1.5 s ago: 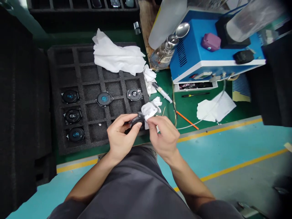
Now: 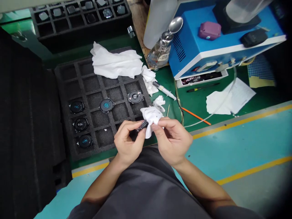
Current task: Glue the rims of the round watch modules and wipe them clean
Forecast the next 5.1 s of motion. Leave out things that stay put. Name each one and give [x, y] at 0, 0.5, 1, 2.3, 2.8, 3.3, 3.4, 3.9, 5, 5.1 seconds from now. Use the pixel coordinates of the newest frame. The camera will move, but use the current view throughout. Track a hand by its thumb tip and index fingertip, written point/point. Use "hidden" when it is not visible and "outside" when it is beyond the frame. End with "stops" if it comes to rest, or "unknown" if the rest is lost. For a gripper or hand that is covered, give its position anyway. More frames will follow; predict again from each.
round black watch module: [142, 127] [136, 122] [136, 120] [139, 125] [129, 121] [119, 121] [120, 121] [125, 120] [152, 123] [152, 123]
white cleaning wipe: [151, 118] [166, 114] [159, 118] [151, 116] [159, 125] [153, 122] [147, 122] [149, 121] [168, 129] [163, 131]
left hand: [145, 129]/[143, 126] [138, 124]/[134, 114] [138, 123]/[134, 114] [144, 129]/[142, 125] [131, 124]/[124, 118] [123, 123]/[113, 117] [123, 124]/[113, 118] [128, 124]/[117, 118] [155, 127]/[149, 123] [156, 127]/[150, 123]
right hand: [153, 126]/[154, 126] [174, 115]/[177, 114] [165, 119]/[169, 118] [152, 124]/[150, 127] [171, 117]/[170, 115] [167, 120]/[160, 121] [161, 130]/[154, 132] [161, 130]/[156, 131] [170, 125]/[172, 125] [165, 126]/[166, 127]

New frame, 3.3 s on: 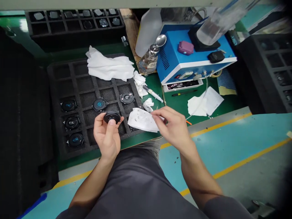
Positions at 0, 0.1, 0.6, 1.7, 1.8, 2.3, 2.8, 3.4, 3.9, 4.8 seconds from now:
round black watch module: [112, 117] [113, 118] [118, 117] [142, 120] [142, 120] [137, 122] [139, 121] [138, 122] [136, 124] [137, 121]
white cleaning wipe: [143, 120] [138, 121] [140, 120] [155, 126] [150, 127] [144, 123] [146, 123] [162, 137] [140, 127] [155, 125]
left hand: [116, 120]/[106, 114] [116, 120]/[107, 115] [120, 121]/[110, 116] [144, 124]/[139, 120] [145, 124]/[140, 120] [143, 125]/[138, 122] [141, 125]/[139, 123] [143, 124]/[134, 123] [143, 126]/[136, 125] [141, 125]/[136, 116]
right hand: [155, 119]/[149, 120] [150, 128]/[144, 130] [150, 128]/[145, 129] [157, 122]/[158, 122] [153, 123]/[153, 123] [147, 122]/[144, 121] [147, 123]/[141, 121] [159, 128]/[156, 132] [145, 124]/[139, 123] [158, 122]/[156, 122]

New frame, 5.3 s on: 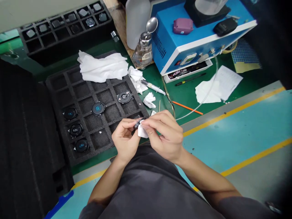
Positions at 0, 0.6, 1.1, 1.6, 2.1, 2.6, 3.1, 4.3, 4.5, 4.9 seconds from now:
round black watch module: [138, 124] [140, 124] [137, 124] [137, 123] [128, 116] [129, 115] [124, 117] [133, 118] [130, 124] [132, 122]
white cleaning wipe: [142, 130] [144, 131] [150, 130] [155, 119] [189, 88] [171, 95] stops
small folded white wipe: [153, 113] [153, 113] [153, 113] [153, 113] [153, 113] [152, 117] [161, 66] [134, 120] [125, 125] [128, 122]
left hand: [143, 127]/[137, 126] [142, 128]/[138, 130] [142, 125]/[135, 129] [143, 125]/[133, 127] [132, 117]/[120, 115] [135, 120]/[122, 112] [128, 118]/[120, 111] [134, 121]/[133, 114] stops
right hand: [145, 124]/[141, 125] [143, 126]/[138, 127] [150, 124]/[149, 119] [152, 114]/[148, 115] [193, 83]/[189, 83] [155, 114]/[155, 116] [161, 58]/[160, 61] [137, 113]/[133, 115] [131, 122]/[127, 124] [138, 115]/[135, 117]

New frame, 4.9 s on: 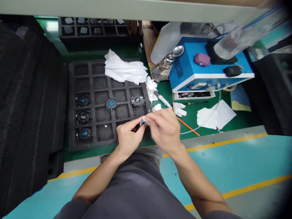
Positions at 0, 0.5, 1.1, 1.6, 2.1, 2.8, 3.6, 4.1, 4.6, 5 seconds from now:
round black watch module: [141, 123] [137, 120] [136, 123] [135, 127] [139, 122] [139, 123] [142, 120] [142, 122] stops
small folded white wipe: [146, 119] [170, 55] [138, 120] [136, 125] [141, 117] [138, 120] [137, 123] [135, 125] [133, 127] [142, 122]
right hand: [151, 117]/[147, 118] [172, 55]/[168, 56] [144, 119]/[139, 120] [142, 121]/[138, 122] [143, 121]/[140, 122] [143, 122]/[139, 123] [145, 123]/[140, 124] [145, 123]/[141, 124] [144, 126]/[138, 128] [148, 124]/[144, 124]

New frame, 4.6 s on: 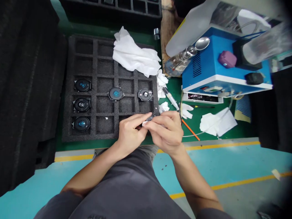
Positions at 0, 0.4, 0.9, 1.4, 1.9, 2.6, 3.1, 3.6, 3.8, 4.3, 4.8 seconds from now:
small folded white wipe: [145, 123] [157, 120] [161, 122] [165, 117] [150, 119] [155, 111] [158, 111] [164, 121] [152, 117] [156, 120] [155, 118]
left hand: [147, 122]/[156, 115] [149, 122]/[158, 115] [151, 121]/[157, 115] [150, 121]/[150, 114] [151, 120]/[150, 117] [150, 121]/[146, 119] [150, 121]/[145, 118] [153, 122]/[154, 115] [152, 122]/[154, 115] [153, 123]/[155, 118] [153, 123]/[154, 116]
right hand: [151, 123]/[146, 124] [157, 122]/[153, 122] [162, 120]/[161, 119] [161, 114]/[158, 113] [156, 119]/[152, 118] [159, 114]/[155, 113] [161, 115]/[156, 113] [164, 121]/[162, 119] [158, 119]/[154, 119] [159, 117]/[156, 120] [159, 119]/[154, 119]

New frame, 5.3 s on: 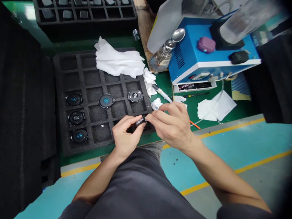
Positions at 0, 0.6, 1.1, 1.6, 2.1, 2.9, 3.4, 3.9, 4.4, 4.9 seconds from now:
round black watch module: [140, 122] [141, 121] [136, 120] [141, 120] [139, 122] [140, 124] [142, 121] [141, 125] [139, 126] [136, 128]
small folded white wipe: hidden hidden [157, 119] [148, 120] [143, 120] [144, 122] [150, 122] [144, 123] hidden hidden
left hand: [145, 122]/[145, 117] [144, 122]/[141, 119] [142, 122]/[139, 114] [144, 123]/[141, 122] [142, 123]/[141, 123] [142, 124]/[141, 124] [144, 125]/[141, 124] [143, 125]/[145, 124] [143, 125]/[146, 125] [142, 126]/[143, 127]
right hand: [150, 118]/[145, 120] [155, 118]/[154, 125] [159, 116]/[157, 117] [147, 117]/[144, 120] [145, 122]/[141, 124] [144, 122]/[141, 123] [150, 119]/[148, 121] [147, 121]/[144, 123] [148, 122]/[145, 126] [144, 127]/[146, 134]

